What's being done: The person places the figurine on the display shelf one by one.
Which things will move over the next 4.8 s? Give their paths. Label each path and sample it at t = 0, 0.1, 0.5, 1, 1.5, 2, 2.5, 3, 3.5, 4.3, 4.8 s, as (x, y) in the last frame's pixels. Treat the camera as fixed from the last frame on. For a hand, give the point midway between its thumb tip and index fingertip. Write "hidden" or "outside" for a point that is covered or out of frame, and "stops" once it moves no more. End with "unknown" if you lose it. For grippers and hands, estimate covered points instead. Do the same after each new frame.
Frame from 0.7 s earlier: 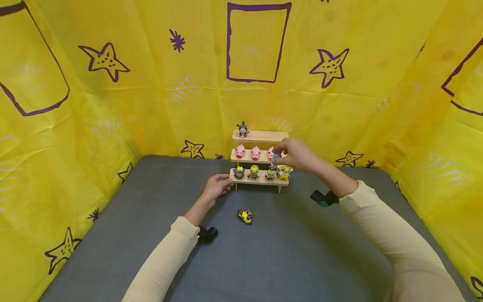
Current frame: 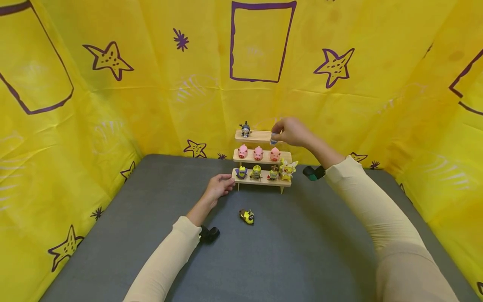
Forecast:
small blue figurine: (274, 139) (272, 136) (266, 131) (261, 132) stops
right hand: (269, 137) (267, 133) (260, 127) (255, 129) (254, 129) (260, 136) (262, 161) (260, 183) (250, 207) (249, 223) (250, 225)

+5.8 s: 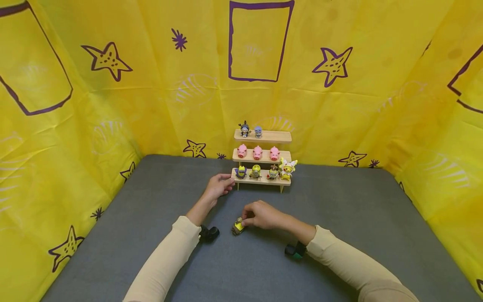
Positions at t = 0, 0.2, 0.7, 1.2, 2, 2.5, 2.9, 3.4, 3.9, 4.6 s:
yellow and brown minion figurine: (239, 226) (239, 226) (241, 228) (253, 216) (277, 156) (279, 137) (279, 130) stops
right hand: (240, 225) (240, 225) (241, 227) (251, 215) (273, 155) (275, 137) (276, 129) (274, 128) (274, 128) (279, 125)

